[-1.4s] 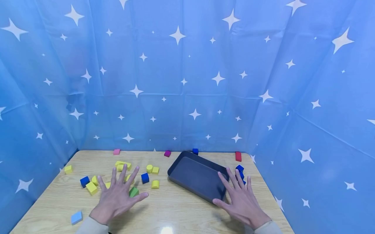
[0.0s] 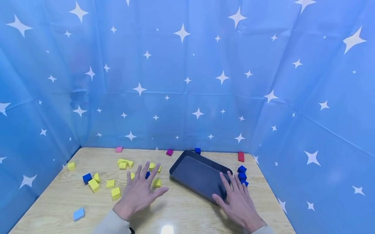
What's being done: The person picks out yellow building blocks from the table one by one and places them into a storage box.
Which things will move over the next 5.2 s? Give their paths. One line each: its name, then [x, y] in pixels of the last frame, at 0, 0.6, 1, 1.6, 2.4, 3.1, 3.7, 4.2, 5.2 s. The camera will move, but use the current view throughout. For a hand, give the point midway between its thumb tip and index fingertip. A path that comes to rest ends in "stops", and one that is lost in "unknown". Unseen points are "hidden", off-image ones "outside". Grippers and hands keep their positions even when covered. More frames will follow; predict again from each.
dark gray tray: [200, 177] [200, 177] [201, 177] [201, 176] [199, 179] [196, 184] [194, 187] stops
left hand: [167, 176] [178, 173] [177, 170] [179, 172] [175, 181] [171, 189] [169, 191] [170, 194] [154, 177]
right hand: [222, 184] [230, 182] [232, 184] [232, 187] [232, 184] [229, 182] [227, 184] stops

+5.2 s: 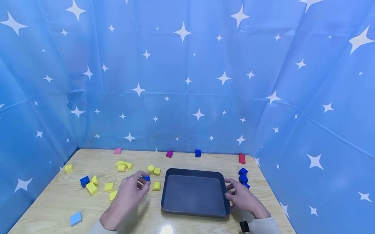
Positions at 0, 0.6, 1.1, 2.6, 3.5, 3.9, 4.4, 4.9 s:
left hand: [153, 180] [119, 166] [96, 162] [73, 172] [75, 171] [76, 172] unknown

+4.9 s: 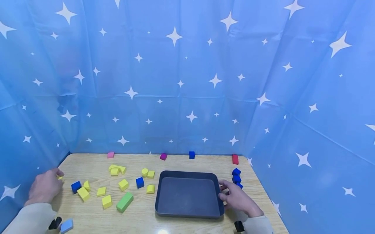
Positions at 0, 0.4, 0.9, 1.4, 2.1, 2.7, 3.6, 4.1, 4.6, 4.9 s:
yellow cube block: [60, 177] [72, 169] [96, 165] [123, 168] [156, 182] [169, 190] [169, 195] stops
left hand: [64, 181] [75, 171] [103, 166] [131, 170] [164, 183] [176, 193] [177, 195] [169, 184] [160, 182] [160, 186]

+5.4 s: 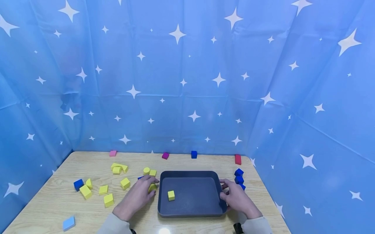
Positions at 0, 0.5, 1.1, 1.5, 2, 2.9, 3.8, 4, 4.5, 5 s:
yellow half-cylinder block: [152, 188] [153, 187] [153, 188] [153, 187] [153, 182] [163, 179] [184, 189] [186, 192] [189, 197] [190, 199]
left hand: [162, 187] [160, 188] [159, 189] [159, 188] [159, 184] [168, 180] [189, 190] [192, 193] [195, 198] [195, 200]

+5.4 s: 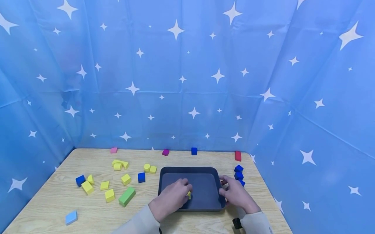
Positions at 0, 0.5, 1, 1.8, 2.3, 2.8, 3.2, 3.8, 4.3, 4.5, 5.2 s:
left hand: [195, 196] [194, 196] [191, 192] [182, 180] [169, 170] [160, 167] [158, 168] [155, 167] stops

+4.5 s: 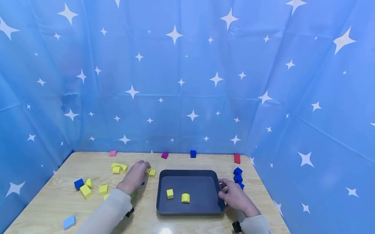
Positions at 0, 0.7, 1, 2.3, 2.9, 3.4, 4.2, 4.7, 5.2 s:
yellow cylinder block: [148, 170] [148, 169] [148, 168] [164, 169] [166, 175] [168, 178] [168, 182] stops
left hand: [153, 172] [153, 170] [154, 168] [170, 170] [173, 176] [175, 179] [174, 178] [170, 174] [166, 170]

